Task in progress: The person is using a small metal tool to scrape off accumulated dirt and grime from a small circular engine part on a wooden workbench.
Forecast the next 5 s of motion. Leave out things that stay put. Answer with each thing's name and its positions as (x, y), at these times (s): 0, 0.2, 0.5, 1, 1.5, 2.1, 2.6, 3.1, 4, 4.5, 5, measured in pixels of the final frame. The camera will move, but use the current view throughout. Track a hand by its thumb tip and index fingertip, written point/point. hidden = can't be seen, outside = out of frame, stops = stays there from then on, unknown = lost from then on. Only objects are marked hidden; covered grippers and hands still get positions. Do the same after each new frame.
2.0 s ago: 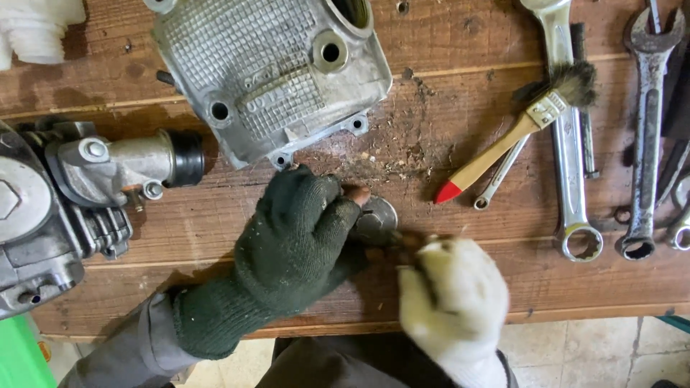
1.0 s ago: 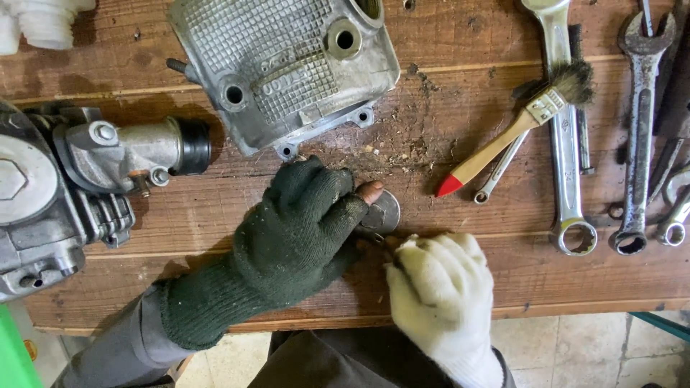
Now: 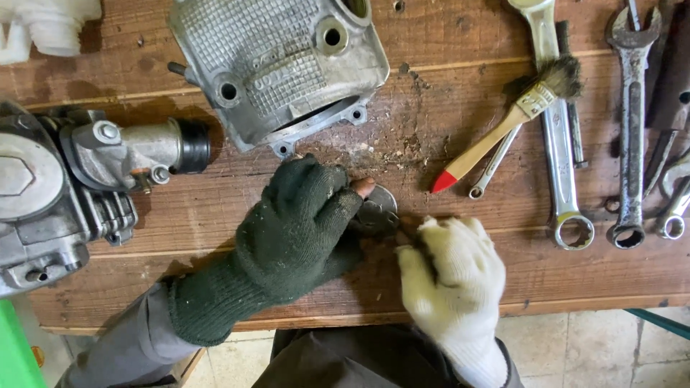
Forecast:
small metal scraper blade: (401, 228) (391, 223) (382, 220) (381, 223) (386, 219) (377, 225) (383, 219) (375, 227) (387, 220) (382, 231) (401, 225)
left hand: (362, 246)/(369, 185) (359, 243)/(368, 183) (355, 244)/(369, 182) (355, 233)/(367, 182) (363, 226)/(367, 180) (342, 209)/(370, 181) (354, 222)/(366, 184) (353, 214)/(370, 182) (352, 220)/(367, 181) (349, 195)/(364, 182) (357, 237)/(379, 176)
right hand: (412, 240)/(420, 243) (400, 232)/(405, 237) (397, 233)/(399, 238) (397, 234)/(395, 240) (398, 227)/(398, 221) (391, 230)/(388, 239) (398, 224)/(395, 231) (387, 226)/(384, 234) (404, 234)/(402, 243) (397, 244)/(406, 259) (413, 240)/(429, 263)

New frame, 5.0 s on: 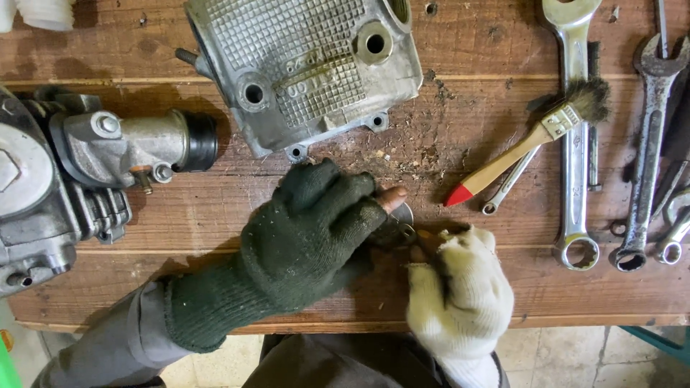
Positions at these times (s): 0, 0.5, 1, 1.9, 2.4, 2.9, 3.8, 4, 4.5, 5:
small metal scraper blade: (415, 239) (401, 235) (396, 232) (390, 235) (393, 232) (405, 246) (408, 237) (407, 237) (407, 241) (413, 242)
left hand: (368, 248)/(400, 190) (383, 253)/(387, 191) (394, 253)/(388, 192) (396, 254)/(390, 193) (386, 259)/(389, 195) (386, 259)/(387, 192) (384, 256)/(390, 192) (370, 259)/(388, 192) stops
right hand: (426, 255)/(442, 281) (416, 248)/(415, 267) (407, 240)/(409, 257) (401, 247)/(407, 265) (409, 245)/(414, 263) (419, 254)/(419, 272) (420, 248)/(423, 260) (423, 248)/(425, 256) (431, 254)/(425, 253) (433, 254)/(428, 254)

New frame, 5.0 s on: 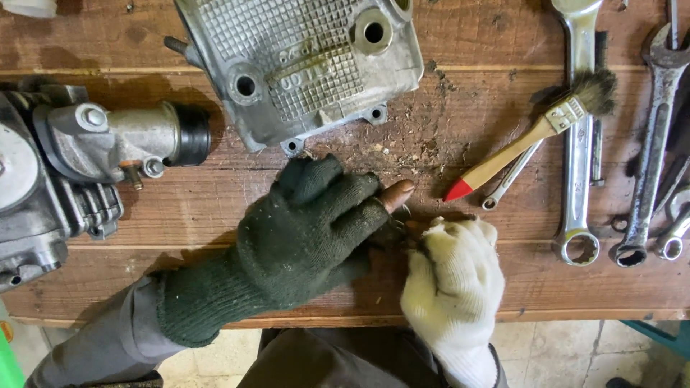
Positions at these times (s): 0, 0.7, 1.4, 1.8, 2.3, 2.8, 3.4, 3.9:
round threaded metal cap: (390, 224) (392, 228) (394, 224) (391, 219) (389, 205) (376, 200) (366, 190) (363, 189)
small metal scraper blade: (411, 237) (411, 235) (445, 262) (446, 257) (448, 251) (453, 250) (451, 253) (452, 260)
left hand: (372, 254)/(405, 181) (371, 253)/(413, 184) (391, 258)/(405, 176) (397, 247)/(389, 190) (380, 245)/(396, 157) (341, 211)/(397, 192) (334, 196)/(392, 172) (319, 184)/(390, 181)
right hand: (431, 249)/(426, 250) (432, 246)/(427, 245) (452, 277)/(455, 262) unknown

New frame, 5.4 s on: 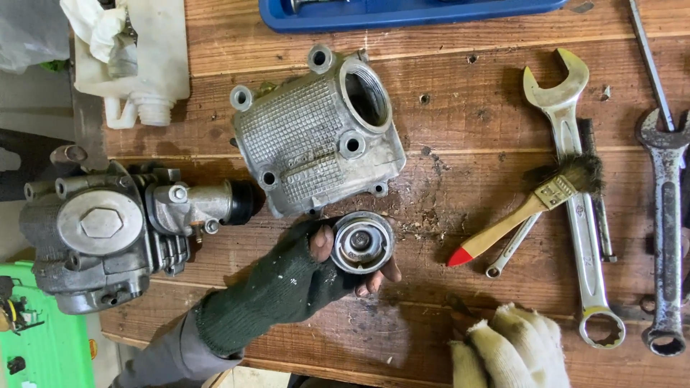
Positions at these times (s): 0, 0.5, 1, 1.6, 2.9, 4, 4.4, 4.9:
round threaded metal cap: (361, 242) (366, 239) (369, 236) (359, 239) (375, 256) (378, 243) stops
small metal scraper blade: (459, 310) (461, 312) (463, 314) (456, 305) hidden (393, 233) (389, 243) (383, 250)
left hand: (329, 233)/(391, 237) (334, 230)/(390, 241) (337, 228)/(392, 236) (325, 246)/(380, 196) (345, 273)/(399, 220) (351, 232)/(392, 213) (355, 239)/(404, 216) (359, 238)/(406, 221)

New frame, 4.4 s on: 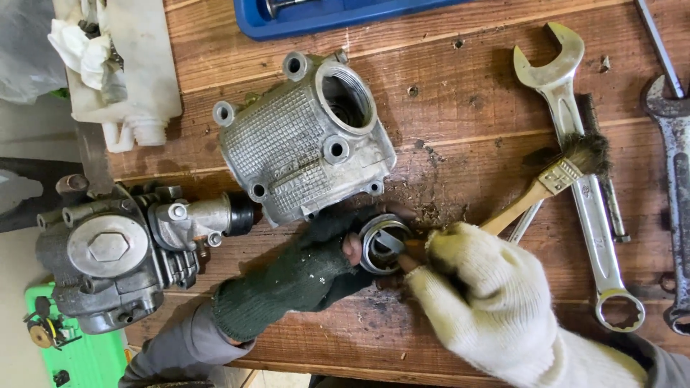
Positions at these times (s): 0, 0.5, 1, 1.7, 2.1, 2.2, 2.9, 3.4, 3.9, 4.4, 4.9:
round threaded metal cap: (385, 245) (386, 245) (385, 249) (373, 259) (375, 261) (374, 258) (375, 267) (380, 270) (388, 272) stops
small metal scraper blade: (394, 244) (388, 252) (411, 255) (383, 265) (378, 274) (375, 270) (372, 282) (377, 282) (403, 287) (396, 288) (396, 288)
left hand: (358, 245)/(408, 215) (361, 243)/(410, 219) (357, 243)/(405, 224) (352, 252)/(402, 244) (356, 248)/(404, 237) (355, 244)/(403, 234) (360, 253)/(408, 246) (363, 261)/(408, 244) (373, 264)/(413, 255) (373, 270)/(410, 255) (370, 279)/(405, 248)
right hand: (412, 265)/(429, 255) (407, 270)/(419, 264) (432, 260)/(435, 254) (417, 275)/(418, 267) (408, 285)/(414, 278) (405, 288)/(407, 274) (404, 293)/(402, 281) (412, 295)/(404, 278) (435, 284)/(415, 287) (422, 286)/(409, 288) (445, 273)/(413, 271)

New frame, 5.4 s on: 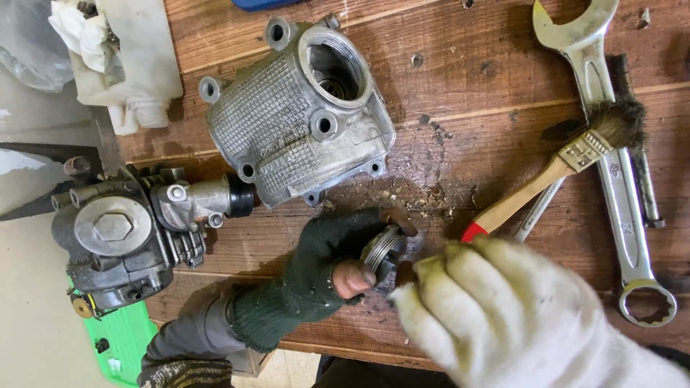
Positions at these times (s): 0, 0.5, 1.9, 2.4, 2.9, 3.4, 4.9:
round threaded metal cap: (383, 253) (381, 247) (380, 256) (380, 256) (383, 261) (387, 262) (367, 240)
left hand: (377, 275)/(406, 230) (354, 250)/(413, 230) (363, 243)/(409, 234) (365, 241)/(408, 231) (370, 253)/(412, 247) (371, 258)/(413, 249) (355, 268)/(384, 203)
right hand: (411, 287)/(405, 280) (433, 273)/(413, 267) (436, 282)/(419, 255) (439, 293)/(421, 257) (439, 280)/(406, 261) (441, 284)/(402, 268) (452, 263)/(436, 242)

